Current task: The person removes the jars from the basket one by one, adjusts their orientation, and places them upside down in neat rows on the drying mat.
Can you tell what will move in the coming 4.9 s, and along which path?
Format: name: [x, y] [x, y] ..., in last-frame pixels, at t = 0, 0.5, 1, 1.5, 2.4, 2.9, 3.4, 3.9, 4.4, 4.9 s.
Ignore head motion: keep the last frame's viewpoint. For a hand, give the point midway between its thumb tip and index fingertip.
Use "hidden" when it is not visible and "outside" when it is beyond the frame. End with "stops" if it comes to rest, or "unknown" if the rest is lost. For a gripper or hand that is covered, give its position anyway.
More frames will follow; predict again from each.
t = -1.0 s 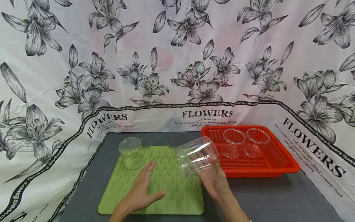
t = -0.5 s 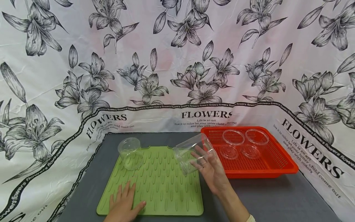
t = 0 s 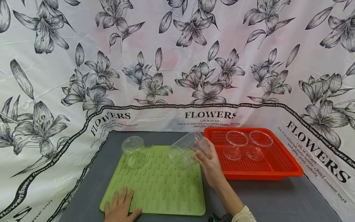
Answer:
clear plastic jar: [188, 150] [178, 150] [169, 150] [166, 150] [164, 151] [162, 152] [160, 152] stops
right hand: [202, 143] [188, 143] [175, 143] [171, 143] [168, 143] [166, 144] [164, 145] [162, 144] unknown

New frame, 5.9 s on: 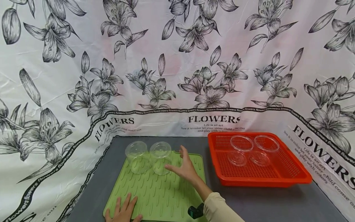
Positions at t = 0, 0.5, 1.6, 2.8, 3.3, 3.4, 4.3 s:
left hand: [144, 206] [155, 196] [177, 185] [187, 190] [190, 191] stops
right hand: [176, 154] [182, 152] [214, 146] [247, 142] stops

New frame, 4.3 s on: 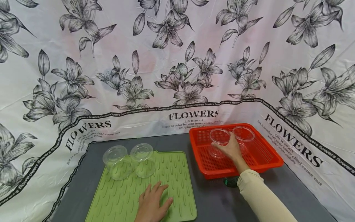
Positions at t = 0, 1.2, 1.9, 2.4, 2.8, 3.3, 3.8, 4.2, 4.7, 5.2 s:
clear plastic jar: [219, 143] [221, 143] [218, 139] [217, 137] [213, 137] [209, 138] [205, 141] [200, 146] [193, 154] [188, 163]
left hand: [174, 191] [175, 184] [174, 175] [174, 168] [172, 162] [172, 160] [174, 158] [176, 157] [178, 157] [180, 160]
right hand: [223, 136] [226, 136] [225, 132] [223, 132] [218, 131] [215, 131] [210, 135] [205, 139] [197, 147] [192, 156]

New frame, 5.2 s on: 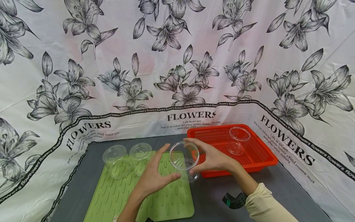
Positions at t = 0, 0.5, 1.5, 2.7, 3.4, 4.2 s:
clear plastic jar: [186, 160] [181, 164] [176, 163] [170, 157] stops
left hand: [178, 158] [179, 162] [175, 161] [165, 157] stops
right hand: [189, 154] [184, 159] [182, 157] [186, 153] [183, 160] [182, 159]

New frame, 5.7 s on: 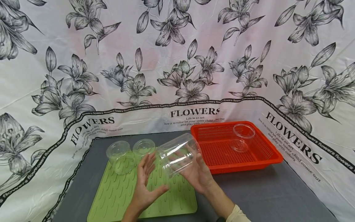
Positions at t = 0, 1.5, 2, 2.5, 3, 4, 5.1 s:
clear plastic jar: [178, 154] [176, 150] [176, 148] [174, 149] [173, 150] [171, 152] [172, 148]
left hand: [160, 170] [128, 194] [127, 198] [127, 199] [126, 199] [127, 199] [130, 195]
right hand: [194, 146] [187, 143] [184, 142] [179, 142] [176, 144] [174, 145] [177, 141]

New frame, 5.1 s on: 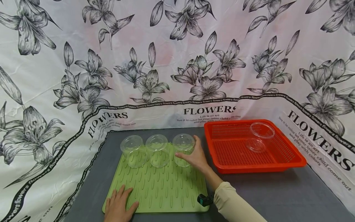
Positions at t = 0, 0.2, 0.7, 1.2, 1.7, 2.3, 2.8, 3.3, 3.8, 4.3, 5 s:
right hand: [188, 143] [188, 143] [189, 142] [192, 141] [207, 140] [231, 141] [250, 141] [266, 141] [270, 139] stops

